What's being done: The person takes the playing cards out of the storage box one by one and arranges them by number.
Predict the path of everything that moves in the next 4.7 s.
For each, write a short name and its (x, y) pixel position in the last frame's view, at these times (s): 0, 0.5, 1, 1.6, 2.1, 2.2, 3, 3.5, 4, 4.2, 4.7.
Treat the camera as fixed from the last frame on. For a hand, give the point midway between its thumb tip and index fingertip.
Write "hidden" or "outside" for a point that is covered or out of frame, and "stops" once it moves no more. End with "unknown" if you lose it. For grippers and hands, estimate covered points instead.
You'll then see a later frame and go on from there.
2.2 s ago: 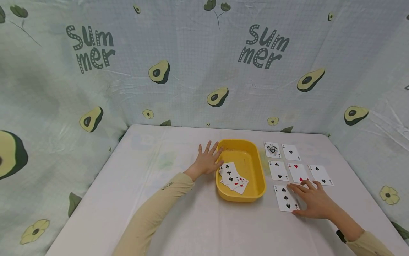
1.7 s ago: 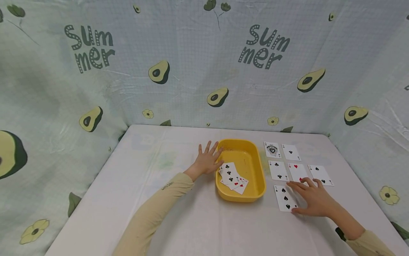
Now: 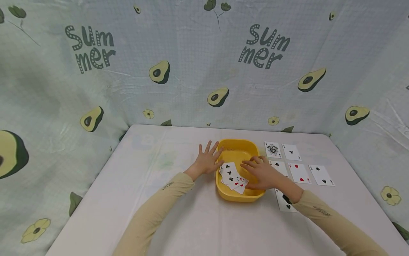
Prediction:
three of clubs playing card: (231, 173) (231, 173) (231, 173) (231, 174) (231, 175) (232, 175) (244, 171) (256, 172) (271, 177) (276, 180) (293, 190)
right hand: (240, 176) (233, 176) (231, 176) (232, 177) (231, 178) (231, 176) (243, 172) (257, 172) (272, 177) (278, 181) (295, 190)

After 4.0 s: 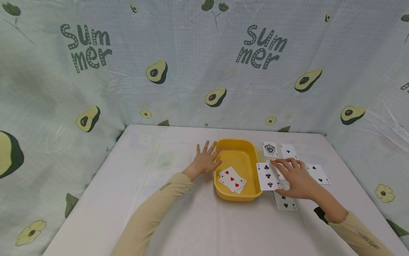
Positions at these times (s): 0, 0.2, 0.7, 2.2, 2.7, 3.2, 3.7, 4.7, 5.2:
three of clubs playing card: (268, 176) (274, 180) (290, 189) (308, 198) stops
right hand: (270, 177) (276, 180) (292, 189) (309, 199) (308, 198) (308, 200) (307, 198) (265, 167) (248, 169)

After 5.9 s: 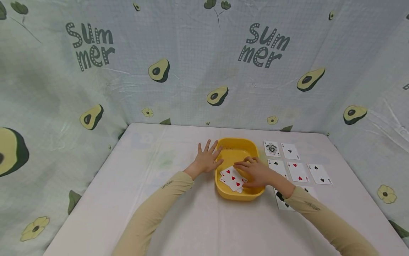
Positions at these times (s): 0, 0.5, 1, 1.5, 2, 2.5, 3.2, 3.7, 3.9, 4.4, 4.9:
three of hearts playing card: (233, 178) (233, 178) (234, 178) (233, 179) (235, 178) (243, 172) (269, 172) (291, 182) (300, 186) (317, 193) (326, 196)
right hand: (235, 176) (231, 180) (231, 181) (231, 180) (233, 178) (241, 172) (265, 172) (289, 182) (298, 185) (316, 193) (325, 197)

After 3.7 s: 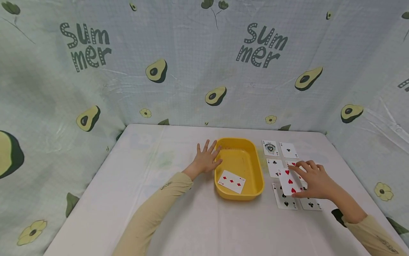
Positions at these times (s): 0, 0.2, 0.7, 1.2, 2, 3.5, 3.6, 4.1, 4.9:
three of hearts playing card: (290, 181) (299, 185) (316, 192) (325, 195) (329, 199) stops
right hand: (288, 181) (297, 185) (315, 192) (324, 196) (328, 199) (303, 182) (296, 180) (265, 171) (233, 177)

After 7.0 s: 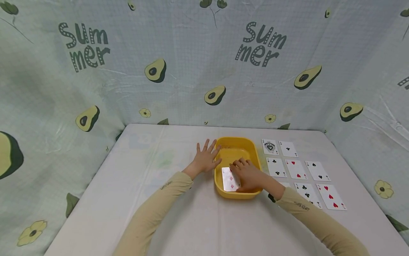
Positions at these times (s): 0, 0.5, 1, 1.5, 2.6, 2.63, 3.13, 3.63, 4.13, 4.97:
three of diamonds playing card: (231, 179) (234, 175) (241, 168) (258, 166) (313, 178) (315, 178) (336, 187) (348, 192) (352, 194) (354, 195)
right hand: (229, 179) (232, 175) (241, 169) (259, 166) (315, 178) (317, 178) (337, 186) (347, 189) (354, 192) (353, 190)

